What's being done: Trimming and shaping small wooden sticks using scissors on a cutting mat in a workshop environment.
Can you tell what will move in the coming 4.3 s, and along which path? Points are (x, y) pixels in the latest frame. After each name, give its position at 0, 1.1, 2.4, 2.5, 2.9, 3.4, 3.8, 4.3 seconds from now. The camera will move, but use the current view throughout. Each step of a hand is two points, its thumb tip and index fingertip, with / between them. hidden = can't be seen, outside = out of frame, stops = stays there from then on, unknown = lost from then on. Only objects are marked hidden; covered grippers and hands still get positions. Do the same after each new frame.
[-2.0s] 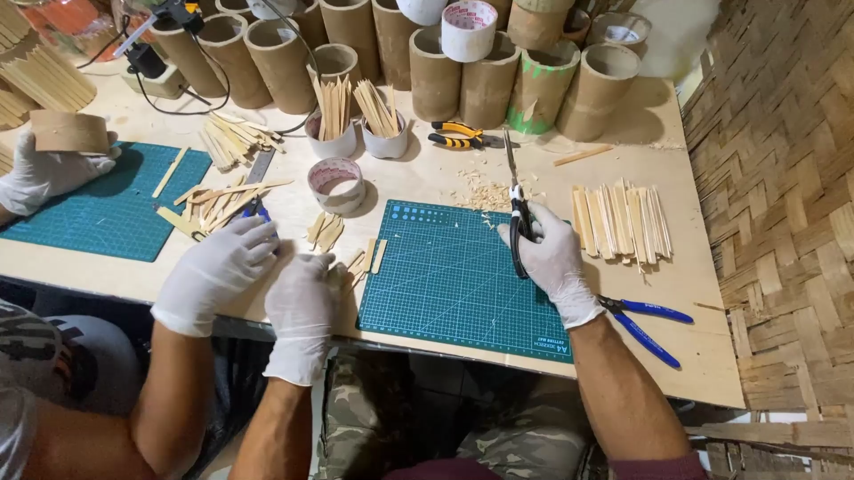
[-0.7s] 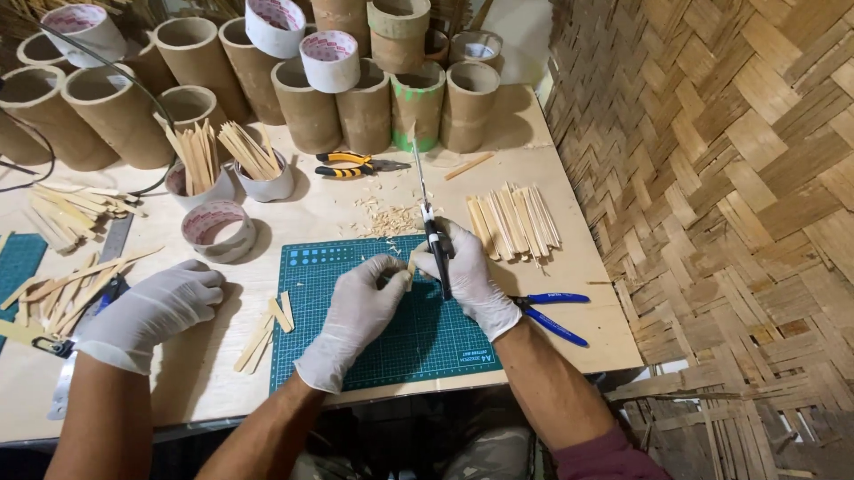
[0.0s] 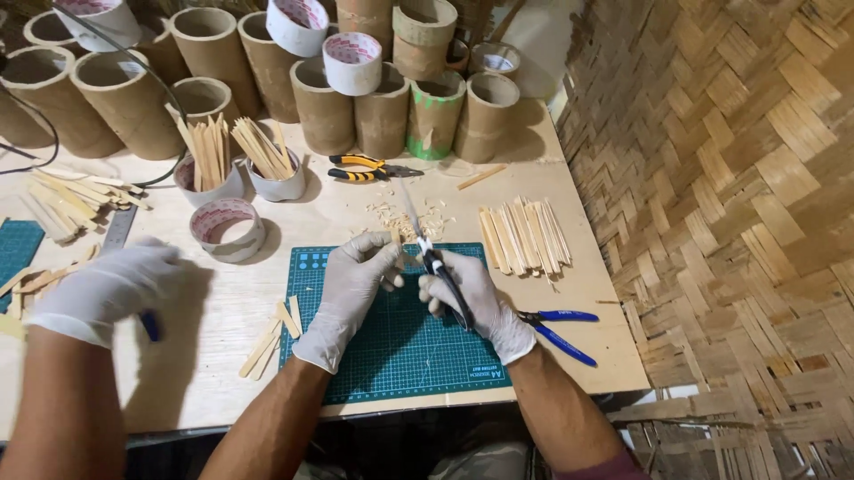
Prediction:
black-handled scissors: (428, 253) (412, 267) (407, 266) (408, 266) (415, 268) (411, 265) (431, 250) (416, 260)
short flat wooden stick: (398, 247) (383, 242) (389, 258) (389, 257) (400, 265) (400, 265) (391, 255) (386, 250)
left hand: (404, 243)/(403, 241) (388, 237)/(387, 238) (384, 242)/(387, 242) (386, 241)/(387, 244) (399, 254)/(398, 258) (399, 253)/(397, 254) (391, 239)/(387, 244) (388, 242)/(382, 240)
right hand: (420, 283)/(416, 262) (401, 299)/(402, 278) (401, 302)/(401, 282) (402, 301)/(402, 282) (406, 299)/(405, 289) (400, 295)/(411, 299) (416, 276)/(419, 267) (409, 294)/(408, 274)

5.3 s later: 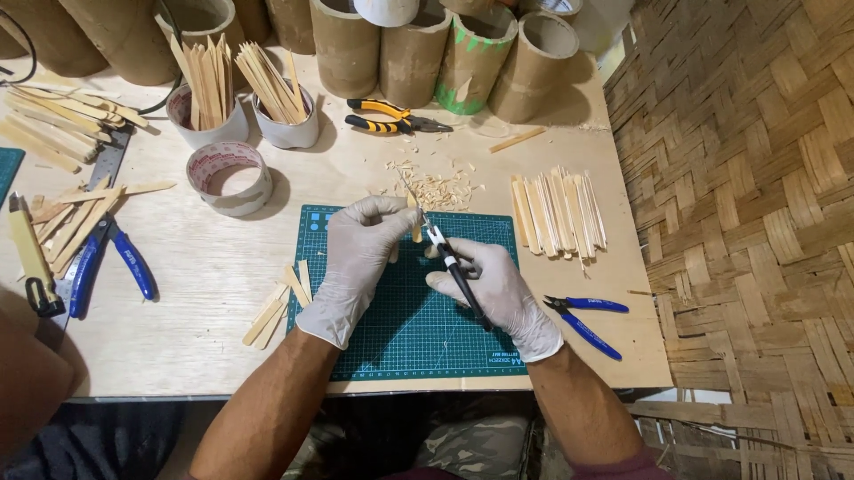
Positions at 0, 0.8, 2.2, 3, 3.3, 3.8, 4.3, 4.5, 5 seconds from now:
black-handled scissors: (439, 243) (442, 246) (474, 207) (475, 206) (471, 212) (471, 214) (458, 232) (449, 234) (440, 234)
short flat wooden stick: (415, 220) (421, 232) (413, 207) (237, 262) stops
short flat wooden stick: (296, 285) (296, 285) (296, 285) (296, 285) (293, 277) (315, 267) (427, 198) (417, 205) (417, 208)
left hand: (421, 210)/(412, 209) (421, 216)/(419, 221) (409, 212)/(408, 200) (278, 284)/(271, 266) (315, 286)/(295, 277) (322, 281)/(316, 243) (429, 195)/(422, 184) (420, 197)/(414, 191) (423, 201)/(414, 192)
right hand: (426, 276)/(427, 252) (429, 278)/(427, 258) (448, 231)/(461, 219) (449, 230)/(470, 232) (446, 237)/(470, 242) (447, 243)/(462, 235) (440, 266)/(440, 235) (434, 267)/(433, 238) (428, 270)/(426, 245)

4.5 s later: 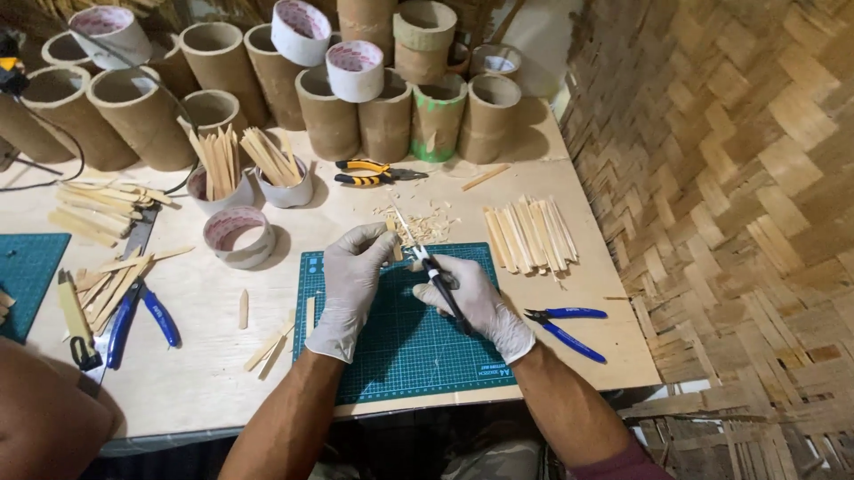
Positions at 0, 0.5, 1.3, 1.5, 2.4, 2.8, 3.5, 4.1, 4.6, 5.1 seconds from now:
short flat wooden stick: (395, 240) (395, 242) (396, 246) (399, 248) (402, 254) (405, 259) (405, 263) (406, 265) (405, 267) (402, 255)
left hand: (398, 233)/(393, 229) (400, 236)/(393, 230) (400, 239)/(394, 235) (403, 240)/(397, 237) (406, 250)/(402, 246) (410, 255)/(406, 251) (411, 257)/(407, 257) (413, 258)/(407, 260) (409, 259)/(404, 262) (408, 251)/(408, 250)
right hand: (415, 291)/(413, 267) (409, 293)/(408, 273) (407, 295)/(408, 278) (408, 297)/(407, 278) (408, 296)/(417, 301) (410, 296)/(414, 293) (407, 296)/(423, 305) (402, 290)/(422, 303) (403, 295)/(420, 307) (420, 273)/(425, 272)

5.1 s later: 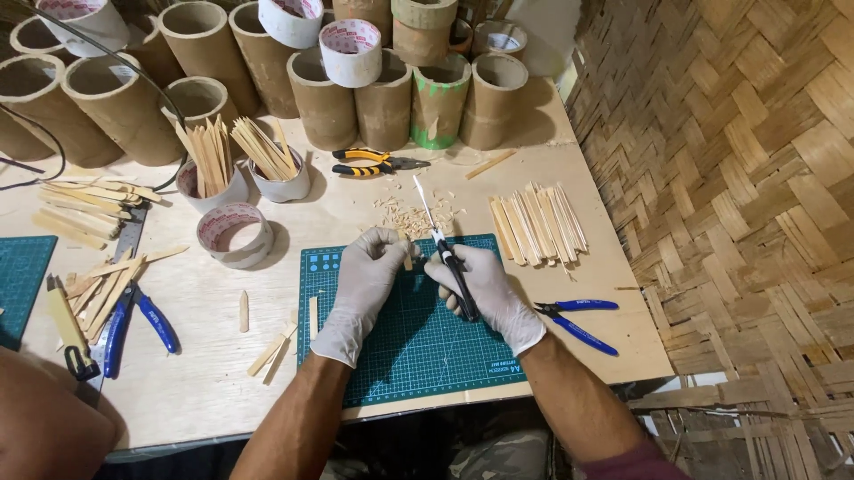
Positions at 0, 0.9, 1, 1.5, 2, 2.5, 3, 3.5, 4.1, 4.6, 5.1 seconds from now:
black-handled scissors: (442, 243) (431, 255) (428, 254) (424, 257) (423, 260) (426, 259) (427, 260) (427, 261) (428, 262) (437, 252) (446, 232)
short flat wooden stick: (406, 251) (402, 240) (401, 242) (403, 244) (403, 243) (410, 251) (411, 253) (412, 253) (414, 257) (409, 252) (372, 237)
left hand: (412, 246)/(412, 244) (410, 237)/(400, 230) (410, 235)/(400, 229) (411, 239)/(402, 227) (408, 237)/(402, 235) (413, 244)/(409, 244) (413, 245)/(410, 246) (413, 246)/(410, 249) (417, 250)/(414, 253) (413, 243)/(406, 244) (374, 245)/(368, 232)
right hand: (426, 269)/(430, 266) (423, 289)/(420, 269) (421, 291)/(418, 271) (415, 294)/(417, 271) (415, 297)/(416, 281) (415, 293)/(420, 289) (416, 293)/(423, 294) (415, 294)/(424, 295) (412, 291)/(426, 297) (423, 272)/(429, 279) (424, 252)/(432, 238)

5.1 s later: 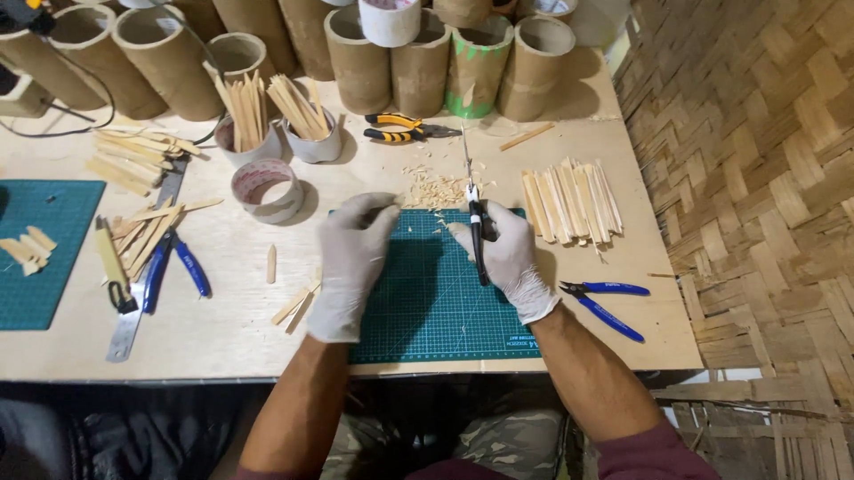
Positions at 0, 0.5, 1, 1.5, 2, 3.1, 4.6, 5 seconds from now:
black-handled scissors: (474, 203) (473, 201) (477, 200) (476, 210) (458, 221) (453, 230) stops
short flat wooden stick: (399, 201) (278, 258) stops
short flat wooden stick: (337, 275) (337, 275) (345, 270) (431, 194) (432, 195) (429, 212) (436, 218) (435, 222)
left hand: (400, 210)/(395, 197) (284, 270)/(281, 262) (346, 276)/(342, 271) (430, 204)/(430, 190) (437, 203)/(434, 189) (436, 200)/(435, 202) (438, 204)/(439, 210) (437, 209)/(437, 215)
right hand: (450, 222)/(459, 208) (449, 223)/(467, 222) (455, 225)/(476, 229) (459, 237)/(461, 217) (445, 252)/(447, 241) (436, 263)/(442, 247) (441, 260)/(442, 248) (440, 264)/(442, 258)

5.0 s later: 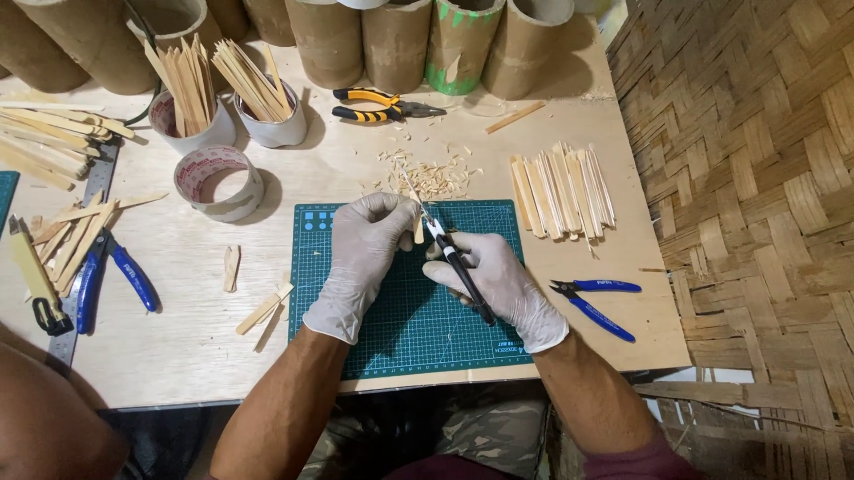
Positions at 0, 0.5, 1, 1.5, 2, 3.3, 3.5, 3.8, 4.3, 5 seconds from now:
black-handled scissors: (439, 235) (440, 234) (439, 236) (454, 216) (441, 226) (437, 229) (438, 230) (444, 233) (439, 235) (455, 204)
short flat wooden stick: (418, 223) (420, 226) (420, 227) (417, 216) (412, 208) (415, 210) (416, 211) (422, 218) (421, 221) (409, 204)
left hand: (419, 207)/(419, 214) (421, 217)/(420, 219) (420, 219)/(420, 221) (419, 200)/(420, 203) (415, 196)/(406, 201) (421, 195)/(414, 205) (418, 196)/(414, 203) (425, 202)/(423, 209) (422, 209)/(416, 214) (408, 202)/(407, 190)
right hand: (424, 273)/(425, 263) (423, 267)/(428, 267) (422, 270)/(433, 276) (432, 244)/(441, 238) (430, 267)/(430, 245) (426, 271)/(429, 251) (427, 271)/(428, 251) (429, 272)/(429, 257) (425, 269)/(432, 268) (435, 235)/(438, 221)

